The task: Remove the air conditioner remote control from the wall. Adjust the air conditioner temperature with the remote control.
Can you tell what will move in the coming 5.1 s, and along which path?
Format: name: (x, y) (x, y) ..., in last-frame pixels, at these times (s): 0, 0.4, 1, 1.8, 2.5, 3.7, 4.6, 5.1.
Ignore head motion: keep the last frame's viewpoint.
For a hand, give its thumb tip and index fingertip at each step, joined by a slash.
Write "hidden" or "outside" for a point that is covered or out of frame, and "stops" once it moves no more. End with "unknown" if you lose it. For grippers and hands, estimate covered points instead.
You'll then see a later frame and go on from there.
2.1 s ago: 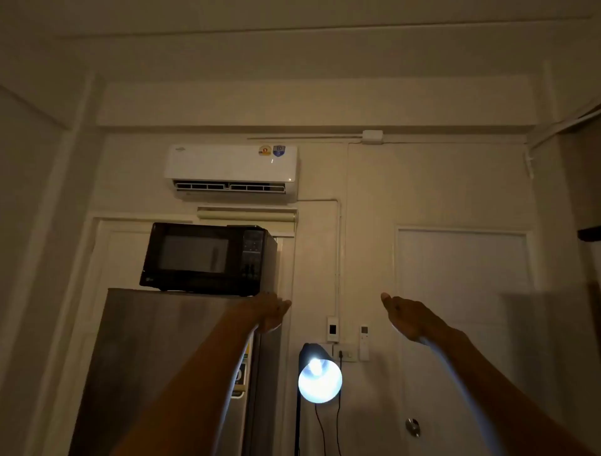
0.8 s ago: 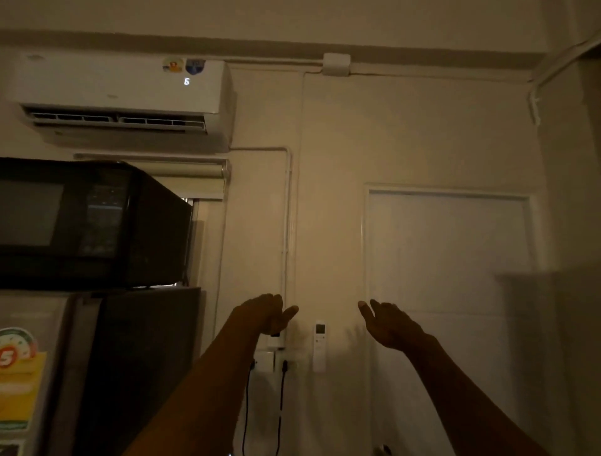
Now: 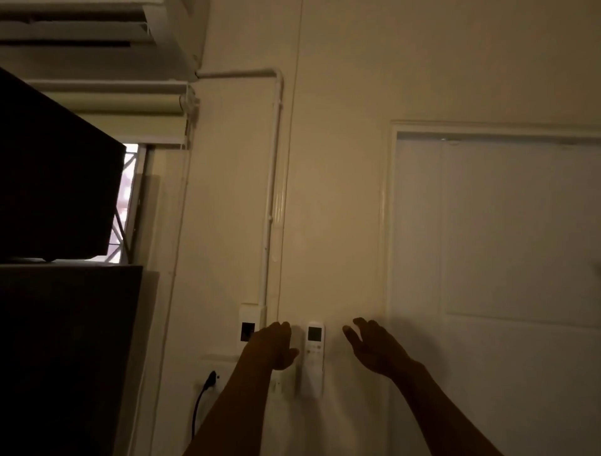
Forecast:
white air conditioner remote control: (313, 359) (313, 359) (314, 359) (313, 300) (290, 278) hidden hidden hidden
left hand: (297, 349)/(285, 325) (304, 347)/(300, 330) (307, 345)/(306, 335) (306, 292)/(306, 272) (280, 275)/(275, 236) unknown
right hand: (345, 325)/(355, 319) (332, 345)/(333, 333) (321, 349)/(324, 341) (324, 289)/(327, 286) (303, 268)/(313, 238) unknown

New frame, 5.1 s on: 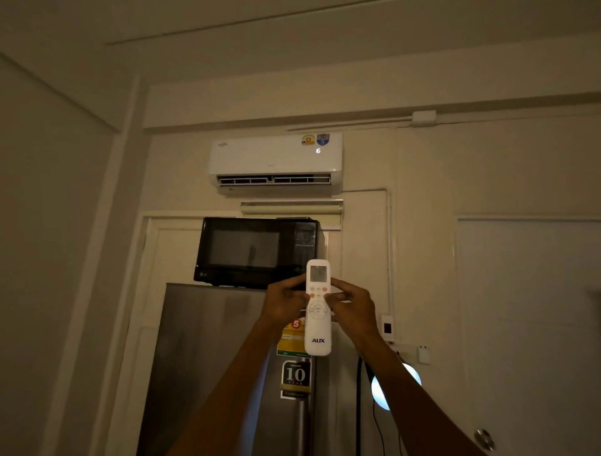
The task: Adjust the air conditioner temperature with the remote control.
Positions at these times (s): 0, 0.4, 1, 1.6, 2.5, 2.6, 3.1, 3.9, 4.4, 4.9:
white air conditioner remote control: (318, 307) (305, 307) (301, 306) (302, 304) (304, 302) (306, 302) (308, 303) stops
left hand: (312, 300)/(311, 277) (301, 295)/(299, 276) (297, 296)/(294, 278) (298, 294)/(296, 274) (299, 292)/(297, 271) (300, 292)/(299, 271) (303, 294)/(303, 273) stops
right hand: (325, 296)/(328, 280) (312, 294)/(317, 278) (307, 293)/(313, 277) (308, 292)/(316, 274) (309, 288)/(318, 271) (311, 288)/(319, 271) (314, 290)/(323, 273) stops

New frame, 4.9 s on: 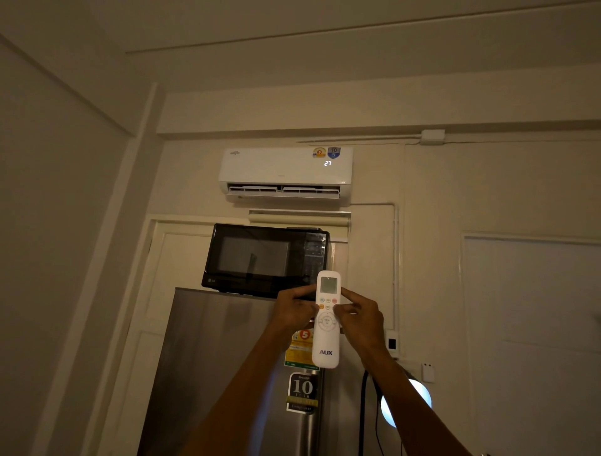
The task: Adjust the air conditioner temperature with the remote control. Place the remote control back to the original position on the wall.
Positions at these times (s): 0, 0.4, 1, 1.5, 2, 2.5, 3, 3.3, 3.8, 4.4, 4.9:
white air conditioner remote control: (327, 319) (326, 320) (318, 320) (318, 319) (316, 321) (320, 319) (363, 325) (417, 330) (477, 346) (465, 340) (445, 337)
left hand: (323, 308)/(322, 288) (323, 310)/(321, 288) (315, 309)/(312, 288) (315, 309)/(312, 289) (313, 311)/(311, 290) (317, 309)/(315, 289) (361, 317)/(356, 295) (417, 320)/(406, 300) (476, 338)/(463, 319) (466, 336)/(455, 323) (444, 333)/(438, 323)
right hand: (332, 306)/(341, 287) (331, 306)/(340, 289) (324, 307)/(333, 289) (324, 306)/(331, 289) (322, 308)/(330, 290) (326, 306)/(334, 288) (369, 314)/(373, 295) (421, 317)/(424, 300) (482, 338)/(481, 321) (468, 333)/(469, 321) (447, 331)/(447, 322)

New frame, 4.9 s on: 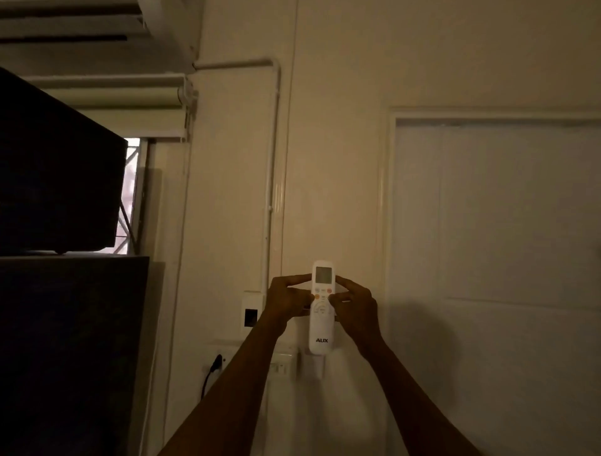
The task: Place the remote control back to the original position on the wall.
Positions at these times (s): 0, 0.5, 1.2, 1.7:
white air conditioner remote control: (322, 307) (316, 312) (315, 328) (313, 340)
left hand: (318, 300)/(313, 279) (311, 305)/(308, 288) (309, 320)/(304, 303) (308, 334)/(304, 319)
right hand: (329, 296)/(335, 276) (323, 303)/(326, 286) (320, 319)/(329, 302) (314, 335)/(321, 326)

